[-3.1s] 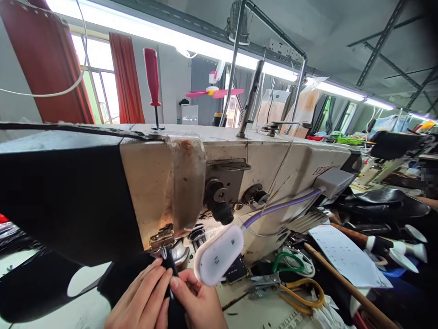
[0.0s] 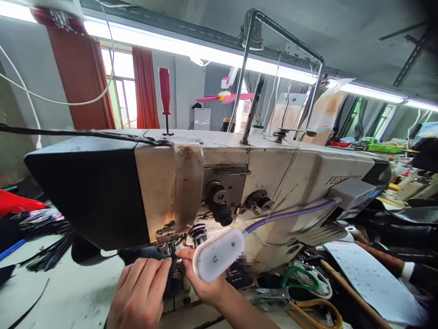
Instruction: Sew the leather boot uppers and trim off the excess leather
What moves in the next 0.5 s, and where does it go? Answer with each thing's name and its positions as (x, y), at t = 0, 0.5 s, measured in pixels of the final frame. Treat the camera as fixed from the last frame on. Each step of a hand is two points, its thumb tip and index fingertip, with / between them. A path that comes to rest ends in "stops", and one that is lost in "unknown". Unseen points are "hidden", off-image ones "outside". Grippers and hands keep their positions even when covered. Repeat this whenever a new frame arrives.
black leather boot upper: (154, 256) (163, 268)
left hand: (146, 283)/(168, 262) (149, 273)/(168, 260)

